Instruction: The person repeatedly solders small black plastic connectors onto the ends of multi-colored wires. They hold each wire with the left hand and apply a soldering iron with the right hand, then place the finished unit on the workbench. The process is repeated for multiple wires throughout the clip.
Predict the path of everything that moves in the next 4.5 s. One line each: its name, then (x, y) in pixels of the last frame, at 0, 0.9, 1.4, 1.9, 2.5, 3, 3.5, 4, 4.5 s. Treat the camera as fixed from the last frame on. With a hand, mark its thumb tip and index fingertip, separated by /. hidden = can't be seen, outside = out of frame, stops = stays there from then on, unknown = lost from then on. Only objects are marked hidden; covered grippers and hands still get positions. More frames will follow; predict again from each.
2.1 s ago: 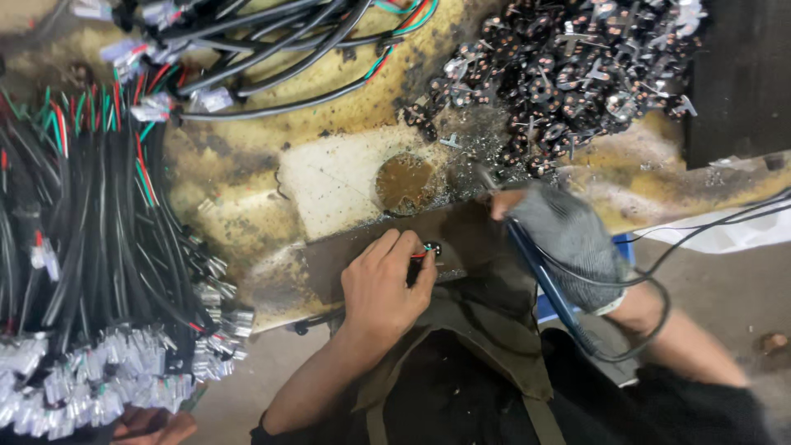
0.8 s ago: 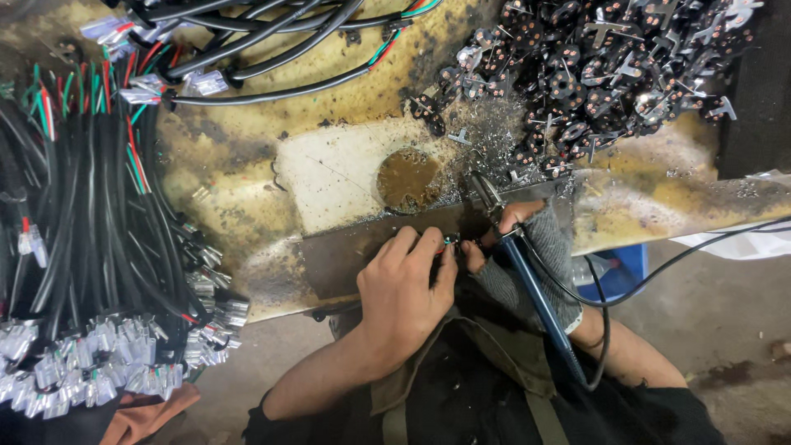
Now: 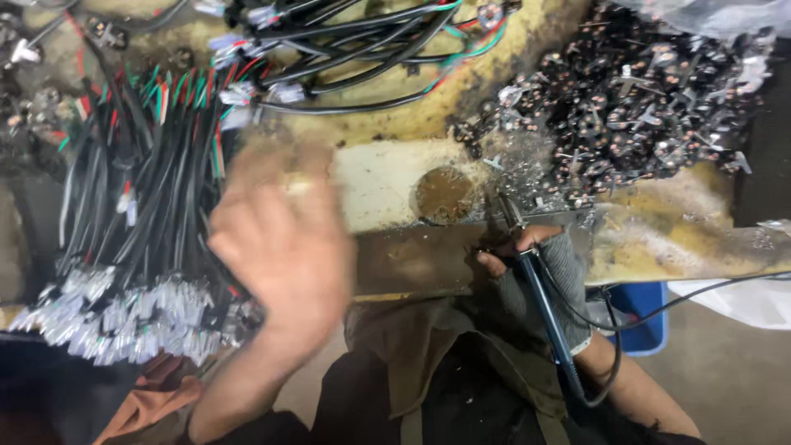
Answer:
blue-handled soldering iron: (539, 297) (548, 298) (551, 297) (544, 294) (551, 297) (549, 297) (538, 297) (519, 303) (543, 355)
black cable with colored wire ends: hidden (355, 235) (465, 292) (461, 258) (457, 267) (448, 265) (441, 267) (435, 269) (447, 272)
left hand: (316, 199)/(302, 165) (328, 250)/(328, 235) (465, 314)/(460, 300) (457, 260)/(454, 250) (464, 268)/(462, 251) (460, 268)/(458, 253) (460, 261)/(451, 252) (461, 266)/(452, 264) (472, 269)/(461, 262)
right hand: (483, 252)/(524, 241) (501, 276)/(520, 266) (500, 274)/(536, 264) (489, 270)/(529, 256) (491, 274)/(531, 259) (484, 273)/(504, 265) (484, 270)/(522, 257) (477, 290)/(493, 264) (515, 316)/(519, 321)

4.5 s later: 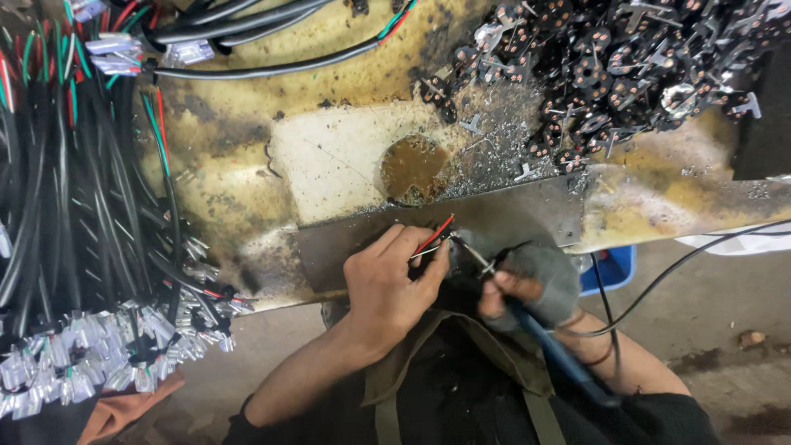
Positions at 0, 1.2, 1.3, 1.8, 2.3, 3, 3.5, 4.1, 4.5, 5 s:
blue-handled soldering iron: (524, 319) (530, 315) (549, 306) (545, 308) (550, 310) (532, 281) (524, 280) (523, 273) (524, 280) (491, 290)
black cable with colored wire ends: (418, 253) (424, 246) (425, 246) (424, 245) (426, 243) (429, 244) (428, 249) (407, 260) (402, 252) (415, 275)
small round black connector: (449, 236) (449, 236) (449, 236) (449, 236) (449, 236) (445, 242) (457, 235) (440, 243) (441, 251) (444, 244)
left hand: (446, 246)/(433, 240) (449, 241)/(440, 234) (448, 240)/(439, 234) (450, 240)/(437, 232) (451, 239)/(438, 235) (442, 246)/(435, 236) (447, 254)/(440, 232) (423, 235)/(423, 231) (428, 230)/(412, 246) (442, 260)/(444, 255)
right hand: (494, 280)/(497, 286) (489, 290)/(498, 291) (509, 264)/(512, 270) (506, 268)/(504, 281) (512, 256)/(517, 258) (480, 262)/(511, 241) (477, 248)/(509, 242) (462, 241)/(499, 229) (459, 255)/(497, 235) (463, 283)/(475, 255)

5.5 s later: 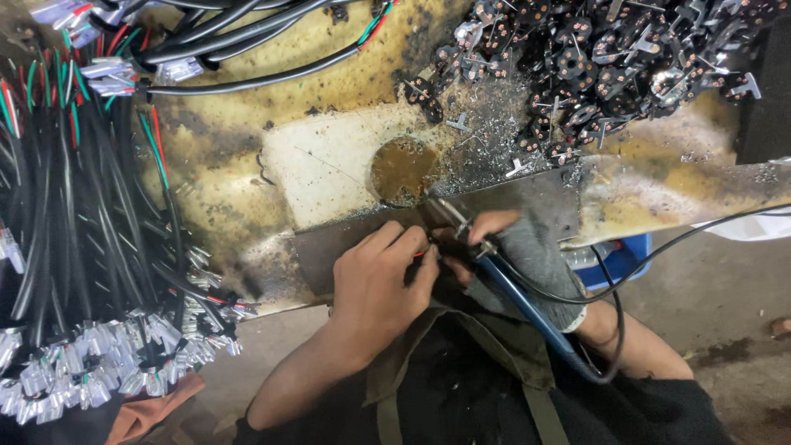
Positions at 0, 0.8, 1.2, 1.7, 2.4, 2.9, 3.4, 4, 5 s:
blue-handled soldering iron: (502, 282) (528, 320) (542, 315) (542, 311) (560, 304) (515, 143) (530, 263) (538, 266) (509, 268)
black cable with colored wire ends: (417, 257) (421, 255) (422, 254) (422, 254) (422, 252) (420, 249) (422, 245) (424, 250) (317, 308)
small round black connector: (433, 244) (435, 239) (436, 239) (437, 239) (437, 238) (435, 235) (437, 237) (438, 237) (415, 248)
left hand: (433, 253)/(420, 253) (435, 251)/(419, 248) (437, 253)/(419, 249) (435, 254)/(419, 246) (431, 249)/(418, 248) (433, 246)/(416, 247) (435, 246)/(418, 242) (432, 245)/(419, 241) (352, 278)/(340, 251)
right hand: (485, 256)/(477, 242) (487, 288)/(493, 297) (497, 282)/(502, 294) (497, 265)/(507, 268) (508, 260)/(517, 266) (496, 84)/(491, 79) (516, 218)/(490, 191) (467, 231)/(502, 192) (444, 233)/(478, 222)

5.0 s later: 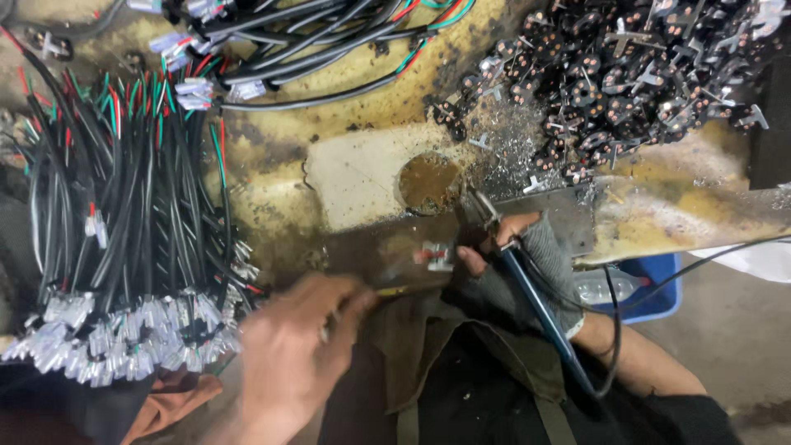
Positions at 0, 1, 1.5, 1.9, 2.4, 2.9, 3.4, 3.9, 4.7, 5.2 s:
blue-handled soldering iron: (526, 284) (595, 265) (569, 277) (580, 272) (563, 274) (554, 278) (556, 279) (531, 286) (571, 322) (562, 332)
black cable with colored wire ends: (346, 303) (316, 108) stops
black cable with colored wire ends: hidden (472, 286) (435, 312) (430, 317) (426, 270) (455, 262) (430, 279) (404, 225) (438, 260) (441, 262)
small round black connector: (438, 257) (438, 49) stops
left hand: (381, 275)/(372, 249) (418, 314)/(416, 299) (416, 323)/(408, 332) (421, 316)/(407, 350) (455, 257)/(451, 244) (466, 265)/(463, 262) (461, 274)/(452, 262) (427, 211)/(411, 215) (461, 258)/(447, 255) (461, 259)/(447, 253)
right hand: (465, 248)/(498, 239) (527, 228)/(562, 213) (495, 253)/(534, 229) (499, 260)/(550, 231) (488, 252)/(537, 228) (482, 254)/(521, 232) (478, 259)/(519, 235) (501, 261)/(513, 242) (510, 282)/(526, 291) (514, 295)/(534, 309)

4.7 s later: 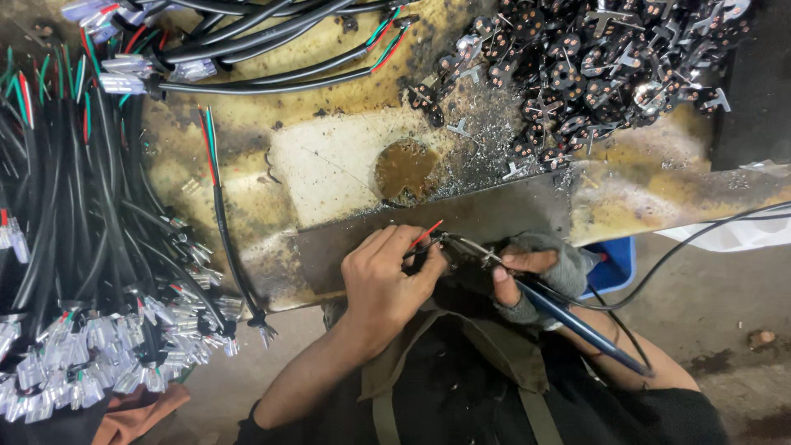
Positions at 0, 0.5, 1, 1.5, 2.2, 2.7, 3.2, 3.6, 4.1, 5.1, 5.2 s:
blue-handled soldering iron: (544, 303) (535, 312) (526, 321) (542, 282) (515, 273) (514, 272) (503, 280) (491, 280) (497, 284) (518, 318) (542, 307)
black cable with colored wire ends: (413, 250) (415, 251) (416, 249) (415, 248) (417, 257) (394, 247) (403, 258) (412, 273) (421, 253) (413, 261) (414, 259)
small round black connector: (440, 239) (440, 239) (440, 239) (440, 239) (441, 221) (431, 219) (440, 236) (437, 238) (438, 242) (426, 244) (425, 243)
left hand: (436, 246)/(422, 244) (436, 247)/(422, 241) (438, 247)/(424, 243) (436, 245)/(423, 243) (434, 248)/(431, 236) (414, 219)/(405, 228) (427, 240)/(411, 255) (436, 254)/(437, 250) (424, 252)/(414, 251) (428, 247)/(414, 253) (428, 245)/(414, 252)
right hand: (484, 267)/(500, 275) (488, 279)/(507, 291) (495, 282)/(505, 287) (495, 256)/(514, 244) (467, 244)/(494, 235) (462, 238)/(490, 226) (449, 264)/(479, 246) (465, 258)/(465, 248) (475, 226)/(464, 264) (479, 280)/(483, 290) (487, 258)/(493, 261)

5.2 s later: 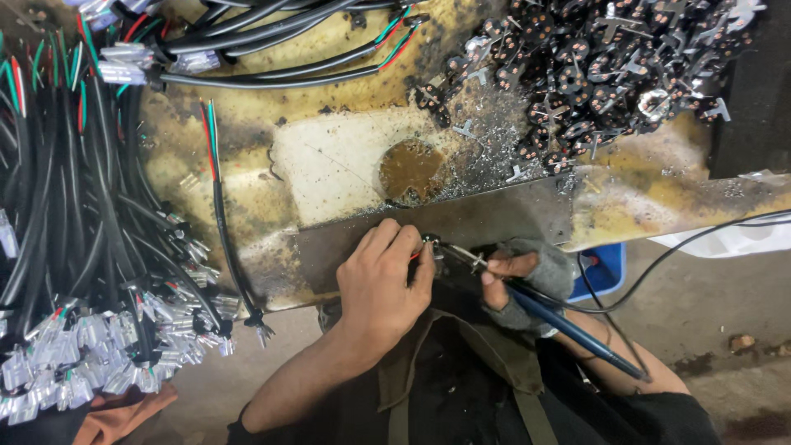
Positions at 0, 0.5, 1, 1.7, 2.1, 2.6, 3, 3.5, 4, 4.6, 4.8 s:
blue-handled soldering iron: (539, 309) (547, 304) (529, 317) (534, 308) (562, 210) (505, 281) (548, 227) (516, 268) (504, 268) (523, 266) (534, 266)
black cable with colored wire ends: (414, 258) (415, 257) (416, 257) (418, 255) (415, 256) (417, 259) (426, 253) (428, 248) (311, 218) (283, 58) (283, 58)
black cable with colored wire ends: (222, 226) (222, 226) (222, 226) (222, 226) (222, 226) (222, 226) (222, 226) (222, 226) (222, 226) (436, 283) (423, 269)
small round black connector: (430, 242) (430, 242) (431, 241) (432, 241) (430, 241) (432, 246) (438, 239) (439, 235) (434, 121) hidden hidden
small round black connector: hidden hidden hidden hidden hidden (488, 195) (494, 193) (461, 223) (443, 226) hidden hidden
left hand: (428, 245)/(413, 252) (428, 247)/(413, 252) (430, 247)/(415, 251) (429, 246)/(416, 249) (428, 244)/(415, 246) (428, 252)/(416, 244) (436, 243)/(423, 245) (438, 247)/(424, 246) (312, 250)/(288, 220) (408, 285)/(419, 274) (440, 274)/(430, 273)
right hand: (485, 259)/(491, 262) (490, 264)/(499, 276) (493, 277)/(498, 280) (483, 286)/(492, 272) (526, 145)/(547, 133) (499, 243)/(476, 217) (493, 210)/(528, 159) (457, 239)/(490, 216) (446, 233)/(483, 221) (470, 246)/(494, 233) (451, 243)/(485, 235)

